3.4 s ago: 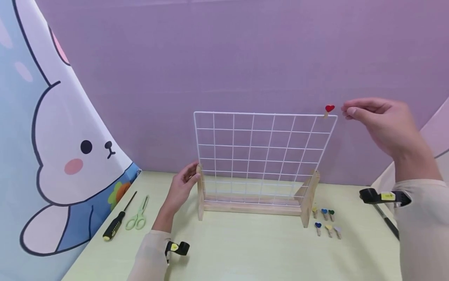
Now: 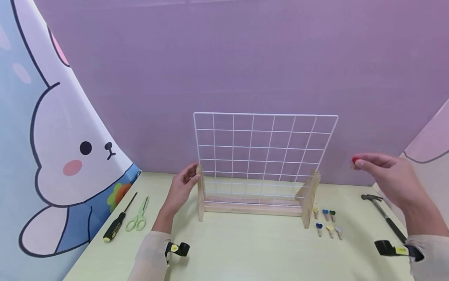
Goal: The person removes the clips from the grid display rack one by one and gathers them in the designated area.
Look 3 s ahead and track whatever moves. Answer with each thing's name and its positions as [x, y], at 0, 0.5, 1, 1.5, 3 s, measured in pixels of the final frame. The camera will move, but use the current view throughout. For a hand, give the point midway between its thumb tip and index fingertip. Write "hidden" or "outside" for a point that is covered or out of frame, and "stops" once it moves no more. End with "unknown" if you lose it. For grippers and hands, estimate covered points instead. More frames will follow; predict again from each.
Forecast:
wooden clip with red heart: [355, 162] [354, 207] [350, 217] [346, 225] [345, 223]
right hand: [355, 161] [353, 205] [349, 217] [346, 224] [343, 220]

